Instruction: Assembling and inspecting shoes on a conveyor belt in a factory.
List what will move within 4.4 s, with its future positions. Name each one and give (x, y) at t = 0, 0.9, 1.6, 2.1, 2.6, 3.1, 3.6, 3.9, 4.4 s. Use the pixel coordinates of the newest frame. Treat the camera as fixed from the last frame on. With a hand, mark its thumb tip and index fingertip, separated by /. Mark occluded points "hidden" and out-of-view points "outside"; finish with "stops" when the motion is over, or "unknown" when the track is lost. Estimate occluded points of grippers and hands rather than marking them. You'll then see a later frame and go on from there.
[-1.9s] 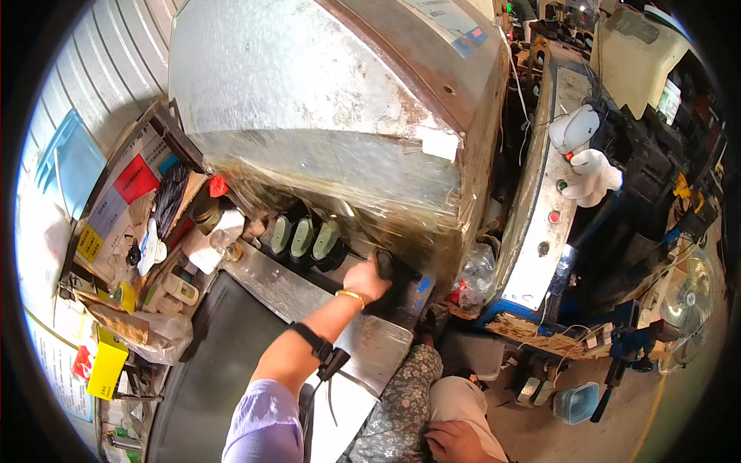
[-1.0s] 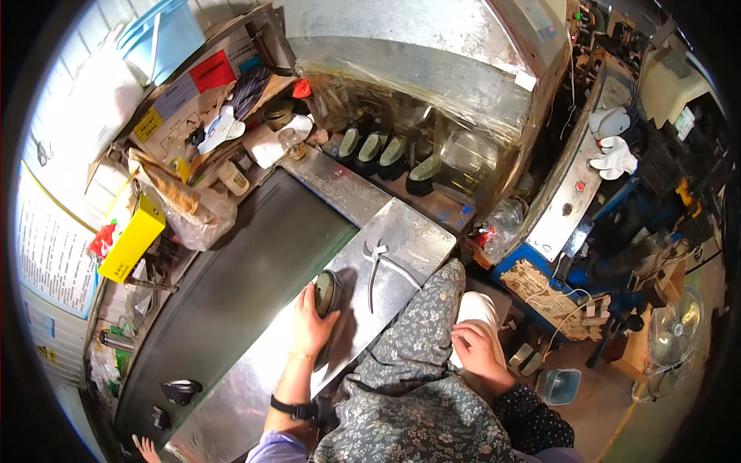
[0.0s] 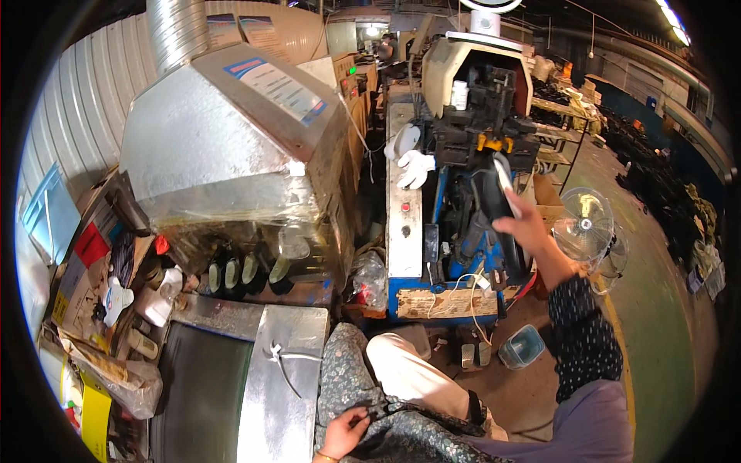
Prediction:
black leather shoe on a green last: (498, 208) (510, 175) hidden hidden hidden (488, 179) stops
black leather shoe on a green last: hidden hidden hidden outside (192, 459) (325, 421) (341, 414) (350, 411) (350, 410)
left hand: (368, 419)/(365, 410) (362, 406)/(361, 403) outside outside outside (349, 392)/(317, 368) (351, 387)/(328, 368) (358, 380)/(333, 363) (359, 379)/(334, 362)

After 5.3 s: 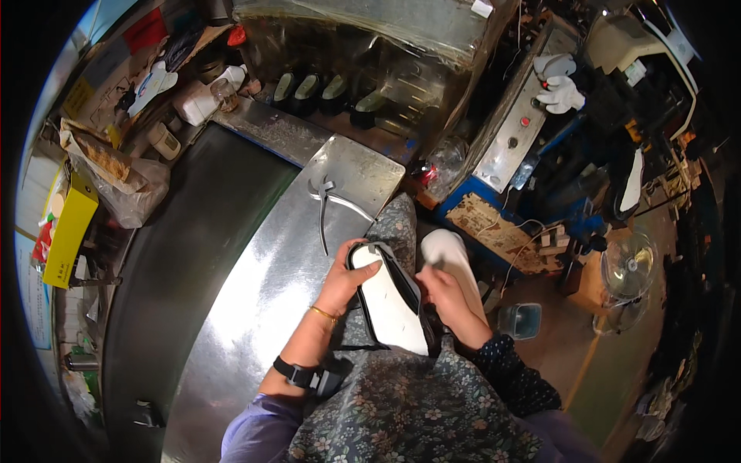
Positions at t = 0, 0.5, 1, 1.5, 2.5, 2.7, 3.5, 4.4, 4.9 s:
black leather shoe on a green last: (628, 183) (628, 183) (628, 183) (628, 183) (643, 180) (600, 190) (409, 296) (461, 274) (374, 125)
black leather shoe on a green last: (391, 301) (387, 307) (364, 293) (378, 293) (281, 273) (281, 273) (281, 273) (281, 273) (289, 264)
left hand: (381, 265)/(371, 241) (378, 269)/(370, 247) (350, 252)/(338, 265) (373, 316)/(350, 303) (406, 302)/(409, 283) (438, 244)/(443, 235) (392, 232)/(403, 234) (349, 276)/(345, 258) (301, 288)/(266, 261)
right hand: (416, 270)/(405, 276) (390, 292)/(396, 276) (371, 289)/(394, 267) (389, 285)/(401, 263) (613, 205)/(640, 193) (560, 251)/(601, 215) (401, 248)/(397, 229) (519, 277)/(491, 260) (375, 157)/(384, 140)

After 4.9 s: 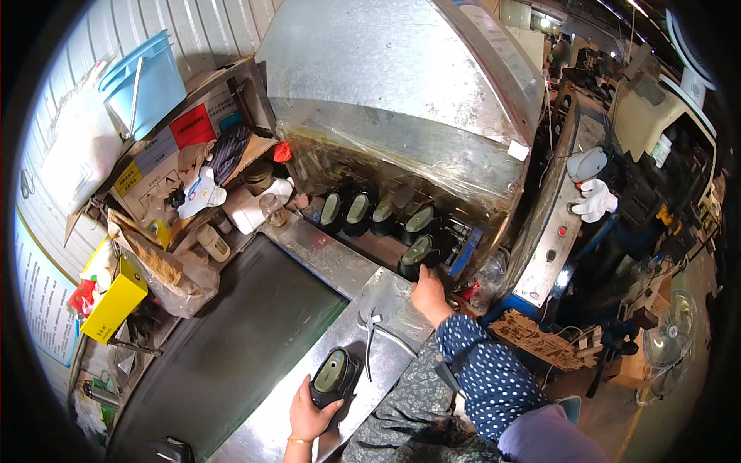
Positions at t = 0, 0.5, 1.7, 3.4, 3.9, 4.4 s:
black leather shoe on a green last: (332, 384) (472, 357) (662, 265) hidden (672, 261) (672, 261)
black leather shoe on a green last: (174, 450) hidden hidden (184, 418) (428, 433) (435, 423)
left hand: (342, 405)/(310, 379) (429, 421)/(421, 381) (420, 443)/(425, 433) (195, 417)/(196, 427) (405, 437)/(391, 406) (425, 392)/(416, 362)
right hand: (415, 285)/(425, 267) (489, 399)/(495, 344) (636, 292)/(656, 264) (484, 382)/(478, 367) (418, 357)/(419, 341) (452, 403)/(449, 407)

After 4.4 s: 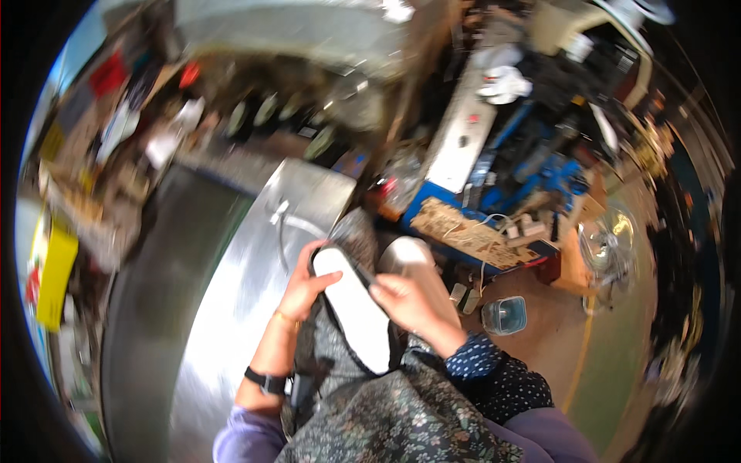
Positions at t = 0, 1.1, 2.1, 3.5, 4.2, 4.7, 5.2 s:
black leather shoe on a green last: (602, 130) (602, 130) (602, 130) (298, 272) (280, 141) stops
black leather shoe on a green last: (353, 308) (346, 313) (253, 294) (254, 318) (261, 284) (576, 147) (585, 148)
left hand: (339, 278)/(326, 247) (310, 271)/(321, 272) (276, 339)/(246, 318) (223, 326)/(219, 319) (259, 281)/(254, 274) (318, 330)/(319, 317) (330, 322)/(334, 324)
right hand: (372, 288)/(372, 296) (352, 297)/(359, 276) (429, 195)/(427, 184) (352, 245)/(325, 248) (296, 317)/(297, 277) (563, 190)/(585, 155) (567, 185)/(581, 154)

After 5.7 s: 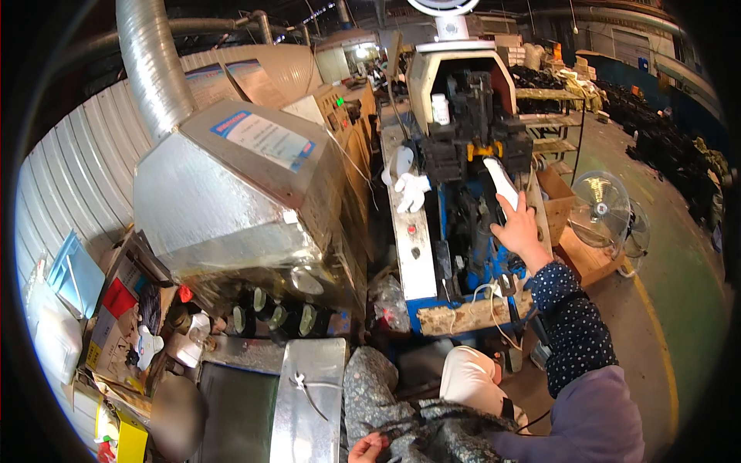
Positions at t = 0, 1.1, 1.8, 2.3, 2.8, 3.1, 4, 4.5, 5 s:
black leather shoe on a green last: (500, 188) (491, 164) (493, 165) (488, 164) (492, 163) (493, 162) (435, 269) (325, 433) (250, 330)
left hand: (376, 437)/(382, 441) outside outside/(387, 454) outside outside (388, 444)/(390, 430) (354, 425)/(380, 416) (318, 451)/(323, 438) (258, 331)/(250, 324)
right hand: (497, 229)/(501, 195) (489, 197)/(493, 168) (489, 195)/(493, 166) (491, 182)/(494, 154) (490, 181)/(493, 154) (492, 182)/(496, 156) (464, 312)/(462, 277) (390, 400)/(367, 394) (410, 393)/(408, 388)

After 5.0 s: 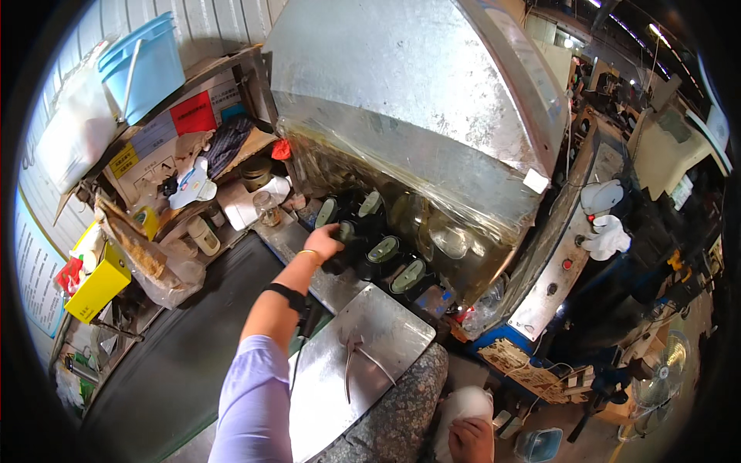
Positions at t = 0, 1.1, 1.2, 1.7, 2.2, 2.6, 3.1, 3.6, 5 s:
left hand: (347, 248)/(343, 231) (326, 336)/(330, 330) (331, 386)/(335, 376) (331, 417)/(333, 406) (333, 408)/(335, 399) outside outside outside (460, 460)/(460, 455)
right hand: (455, 434)/(457, 427) (438, 430)/(438, 426) (438, 431)/(439, 428) (425, 437)/(434, 423) outside/(402, 452) outside outside outside outside/(515, 458)

